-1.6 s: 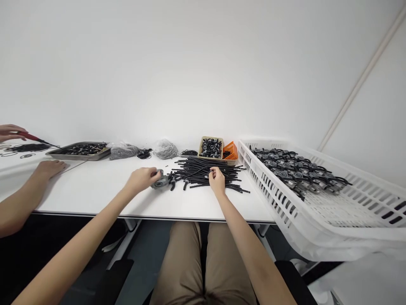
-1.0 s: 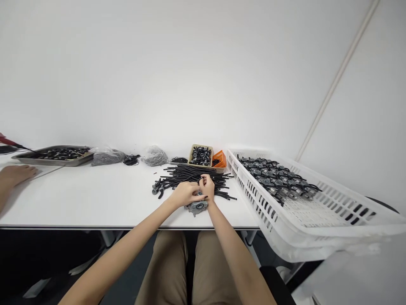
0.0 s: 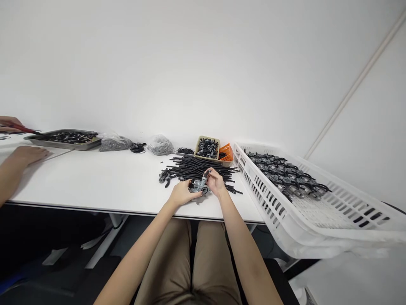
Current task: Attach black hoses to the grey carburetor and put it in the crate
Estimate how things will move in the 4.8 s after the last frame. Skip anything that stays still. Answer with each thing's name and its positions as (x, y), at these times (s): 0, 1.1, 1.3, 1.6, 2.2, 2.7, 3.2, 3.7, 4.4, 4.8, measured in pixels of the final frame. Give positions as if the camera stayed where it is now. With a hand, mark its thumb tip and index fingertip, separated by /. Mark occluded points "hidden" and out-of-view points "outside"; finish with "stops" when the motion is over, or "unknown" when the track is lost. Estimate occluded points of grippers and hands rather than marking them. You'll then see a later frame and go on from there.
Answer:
right hand: (210, 173)/(209, 171) (208, 173)/(210, 173) (209, 173)/(212, 174) (208, 175)/(210, 174) (205, 179)/(205, 177) stops

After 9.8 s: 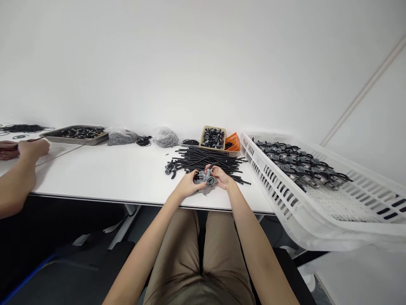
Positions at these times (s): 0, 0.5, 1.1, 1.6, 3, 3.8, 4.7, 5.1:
left hand: (206, 183)/(203, 178) (206, 183)/(203, 177) (206, 182)/(202, 177) (205, 182)/(202, 177) (205, 183)/(202, 177) (204, 183)/(203, 176) (204, 182)/(203, 175) (196, 173)/(206, 170)
right hand: (209, 171)/(207, 169) (210, 170)/(206, 169) (209, 171)/(206, 169) (208, 171)/(207, 169) (209, 164)/(211, 164) (209, 172)/(207, 171) (205, 175)/(203, 174) (200, 170)/(197, 168)

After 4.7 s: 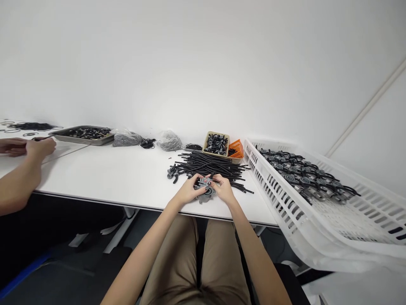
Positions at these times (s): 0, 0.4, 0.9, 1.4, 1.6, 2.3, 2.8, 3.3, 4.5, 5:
long black hose: hidden hidden hidden hidden (224, 168) (251, 184) (253, 185) (257, 209) (241, 202) (240, 204)
carburetor cap with short black elbow: (209, 178) (205, 171) (195, 168) (198, 168) (201, 170) (197, 168) (198, 169) (202, 170) hidden (204, 172)
left hand: (206, 189)/(205, 181) (198, 179)/(209, 176) (193, 174)/(199, 177) (198, 176)/(199, 177) (199, 178)/(200, 176) (195, 175)/(200, 178) (198, 177)/(198, 176) (201, 180)/(201, 177) unknown
right hand: (207, 182)/(205, 180) (203, 176)/(200, 174) (225, 172)/(224, 171) (225, 168)/(223, 165) (222, 167)/(220, 166) (249, 177)/(242, 175) (256, 188)/(253, 185) (239, 199)/(239, 202) (226, 188)/(224, 199) (217, 191)/(217, 200)

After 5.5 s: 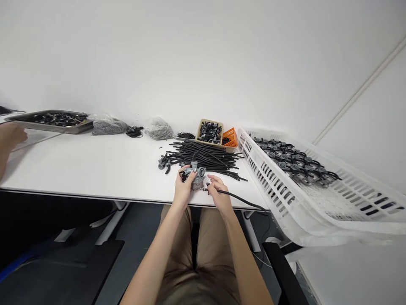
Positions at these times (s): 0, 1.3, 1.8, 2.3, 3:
left hand: (196, 170)/(190, 166) (190, 168)/(186, 166) (192, 168)/(185, 164) (183, 168)/(186, 165) (179, 171)/(181, 167)
right hand: (208, 185)/(209, 194) (203, 178)/(206, 188) stops

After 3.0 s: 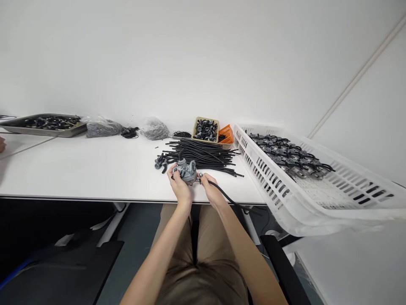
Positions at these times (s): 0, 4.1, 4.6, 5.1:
grey carburetor: (187, 172) (193, 185) (195, 184) (198, 178)
long black hose: (223, 193) (186, 171) (185, 172) (196, 177)
carburetor cap with short black elbow: (182, 158) (201, 162) (200, 162) (199, 159)
right hand: (201, 175)/(201, 183) (199, 177)/(201, 159) (200, 175)/(200, 160) (205, 169)/(205, 164)

